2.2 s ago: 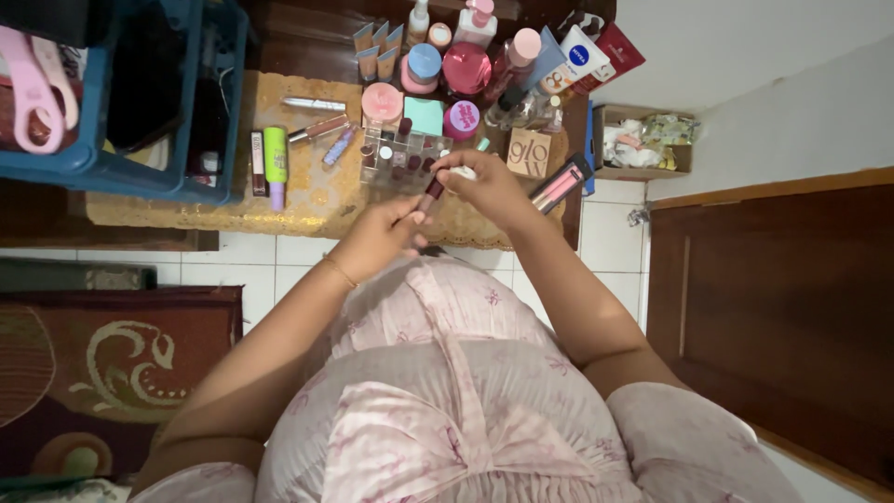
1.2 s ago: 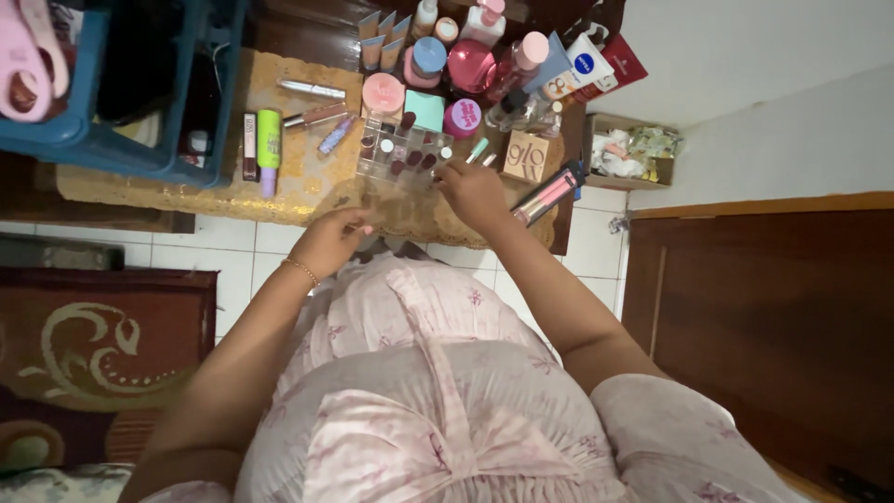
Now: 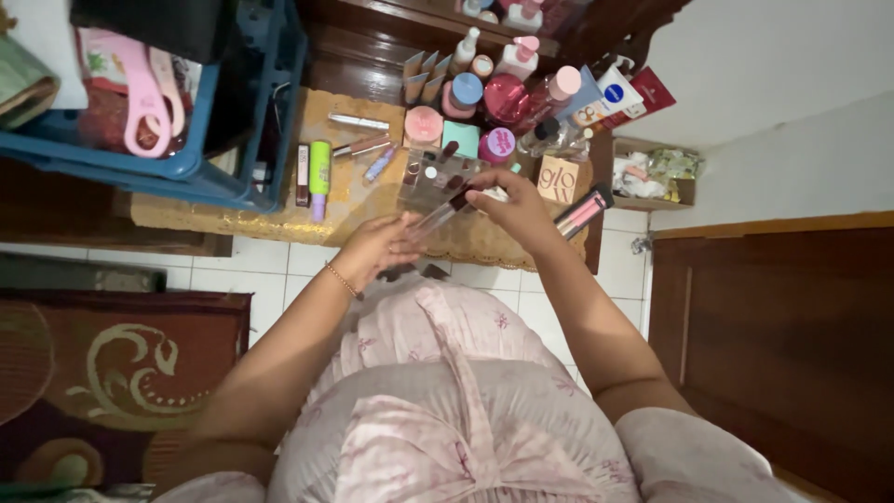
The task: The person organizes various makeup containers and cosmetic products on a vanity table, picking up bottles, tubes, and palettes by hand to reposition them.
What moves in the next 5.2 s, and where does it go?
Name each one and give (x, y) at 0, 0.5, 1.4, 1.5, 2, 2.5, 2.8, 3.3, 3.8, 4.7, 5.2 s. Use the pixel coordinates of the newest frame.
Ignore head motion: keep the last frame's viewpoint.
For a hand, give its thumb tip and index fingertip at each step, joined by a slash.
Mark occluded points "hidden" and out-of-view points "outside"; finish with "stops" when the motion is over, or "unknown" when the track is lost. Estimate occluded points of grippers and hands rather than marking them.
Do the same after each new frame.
frosted lip gloss with dark cap: (441, 212) (458, 215) (484, 187) (485, 184) hidden hidden hidden hidden hidden hidden hidden
silver tube with white cap: (430, 173) (430, 173) (430, 173) (430, 173) (430, 173) (430, 173) (430, 173) (430, 173) (438, 186) (449, 208) (459, 193)
left hand: (405, 218)/(418, 221) (434, 238)/(432, 216) (414, 241)/(404, 223) (413, 242)/(403, 226) (406, 241)/(395, 225) (408, 242)/(397, 227) (407, 244)/(397, 229) (403, 244)/(392, 230) (398, 243)/(389, 229) (432, 226)/(437, 215) (421, 230)/(418, 226)
right hand: (471, 196)/(472, 187) (475, 197)/(470, 185) (480, 206)/(477, 193) (477, 205)/(474, 191) (456, 180)/(456, 163) (475, 203)/(479, 190) (471, 206)/(475, 194) (470, 200)/(468, 190) (449, 174)/(446, 164) (465, 187)/(465, 192) (480, 185)/(479, 172)

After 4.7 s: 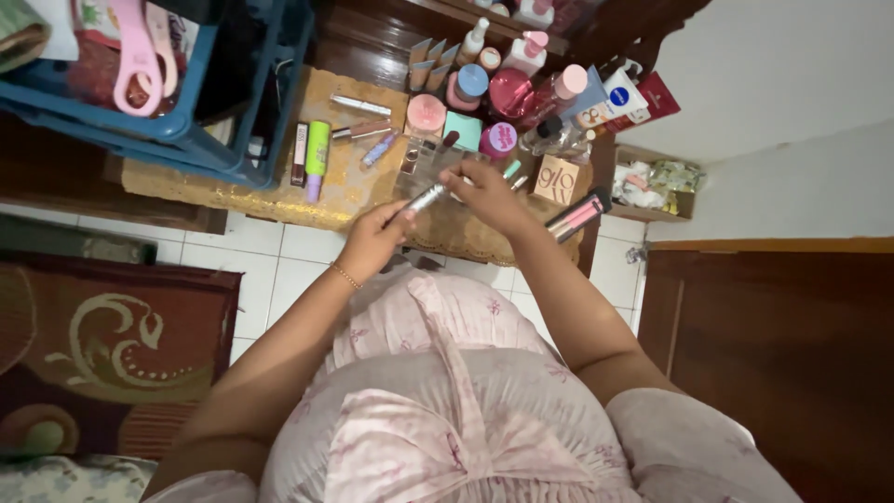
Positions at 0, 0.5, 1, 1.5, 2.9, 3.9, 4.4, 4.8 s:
silver tube with white cap: (426, 198) (434, 183) (425, 170) (414, 173) (408, 166) stops
left hand: (409, 216)/(416, 206) (399, 220)/(398, 215) (382, 222)/(381, 215) (377, 224)/(371, 215) (426, 190)/(431, 184) (367, 192)/(370, 189) (353, 202)/(354, 196) (347, 196)/(348, 191)
right hand: (444, 179)/(446, 184) (459, 178)/(458, 165) (433, 180)/(427, 162) (423, 180)/(421, 173) (453, 141)/(460, 144) (434, 167)/(433, 150) (432, 178)/(420, 166) (433, 175)/(425, 155)

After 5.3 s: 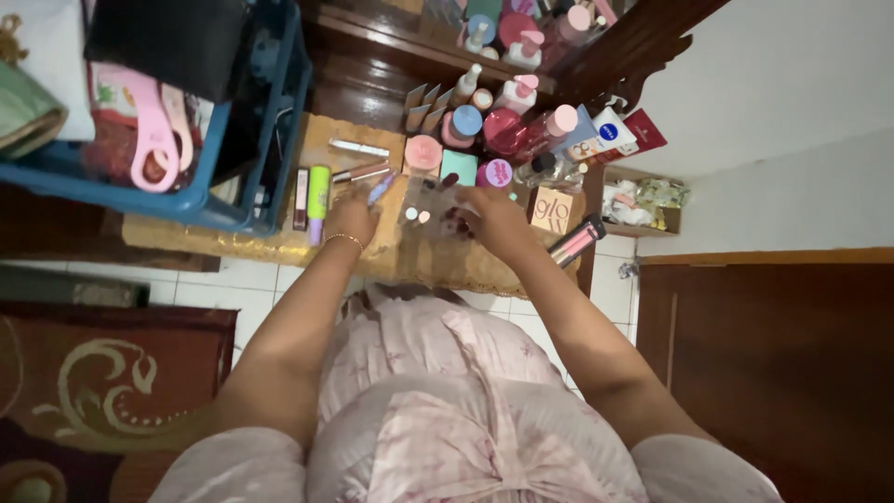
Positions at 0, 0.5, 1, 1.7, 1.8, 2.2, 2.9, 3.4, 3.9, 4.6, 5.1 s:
maroon lipstick tube: hidden hidden hidden hidden hidden hidden hidden (469, 236) (470, 231) (477, 218) (420, 193)
lavender lip balm tube: (379, 189) (388, 216) (414, 247) (449, 229) (449, 228) (446, 231) hidden hidden hidden hidden hidden
left hand: (376, 211)/(367, 194) (379, 232)/(372, 219) (400, 257)/(394, 238) (393, 260)/(383, 243) (391, 260)/(382, 243) (404, 259)/(393, 237) (425, 235)/(428, 222) (440, 247)/(446, 225) (445, 245)/(450, 232) (443, 243)/(448, 225) (382, 230)/(382, 213)
right hand: (463, 216)/(461, 196) (460, 228)/(460, 209) (427, 243)/(425, 220) (453, 228)/(446, 213) (450, 226)/(444, 210) (443, 233)/(445, 216) (449, 239)/(438, 221) (486, 254)/(484, 231) (486, 245)/(486, 229) (495, 232)/(498, 216) (435, 208)/(433, 190)

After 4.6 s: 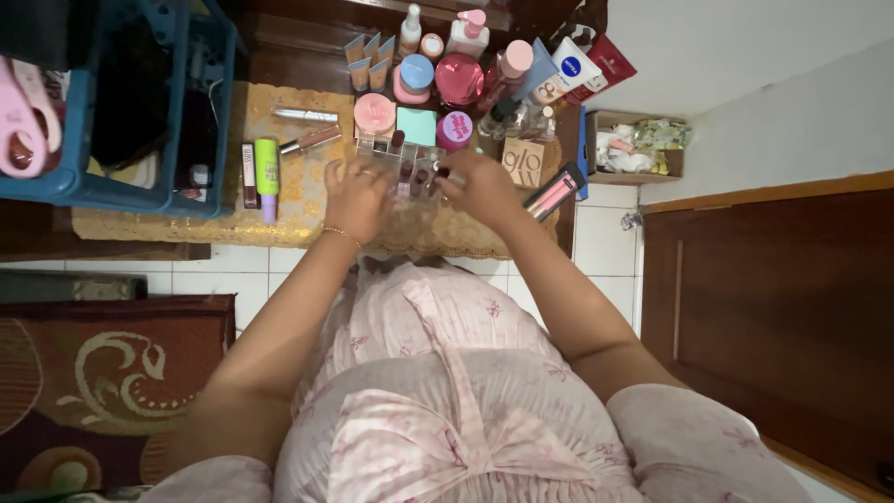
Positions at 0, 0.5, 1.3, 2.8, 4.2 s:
maroon lipstick tube: (441, 175) (371, 152) (363, 162) stops
silver cosmetic pen: (306, 115) (306, 115) (306, 115) (313, 97) (309, 167)
tall lip gloss with burgundy cap: (397, 140) (392, 137) (385, 132) (378, 138) hidden
left hand: (390, 200)/(393, 181) (328, 193)/(326, 175) (349, 179)/(363, 160) (304, 104)/(306, 82) (301, 162)/(307, 154)
right hand: (438, 182)/(441, 164) (367, 161)/(363, 142) (388, 143)/(386, 125) (386, 152)/(375, 126) (366, 190)/(358, 170)

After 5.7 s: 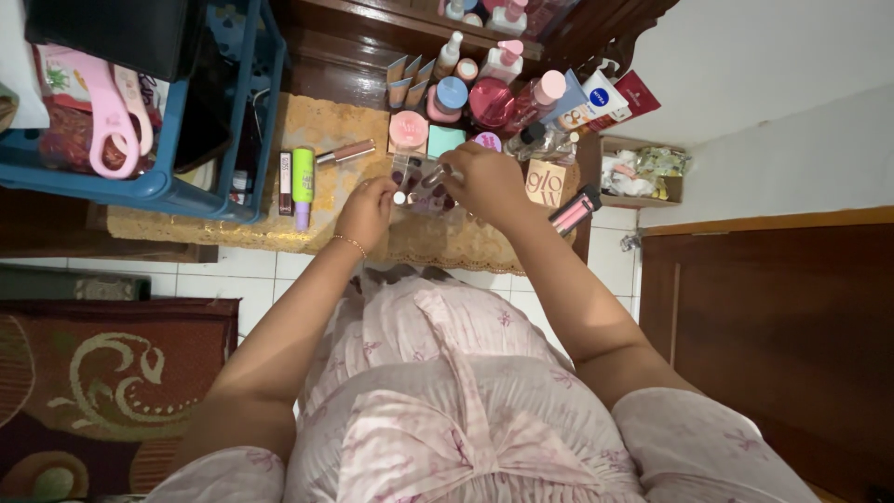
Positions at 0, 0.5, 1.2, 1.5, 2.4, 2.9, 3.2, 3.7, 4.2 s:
brown lip gloss with silver cap: (345, 152) (345, 152) (354, 150) (357, 122) (486, 207) (476, 212) stops
left hand: (388, 194)/(392, 185) (362, 186)/(359, 171) (343, 159)/(342, 147) (350, 140)/(343, 123) (449, 211)/(457, 200) (461, 219)/(465, 205) (461, 222)/(462, 205) (433, 233)/(435, 218) (406, 234)/(403, 225)
right hand: (446, 180)/(443, 163) (431, 178)/(426, 164) (436, 184)/(436, 164) (478, 166)/(483, 152) (481, 210)/(495, 195) (467, 225)/(471, 204) (475, 229)/(476, 203) (483, 214)/(468, 207) (478, 210)/(471, 199)

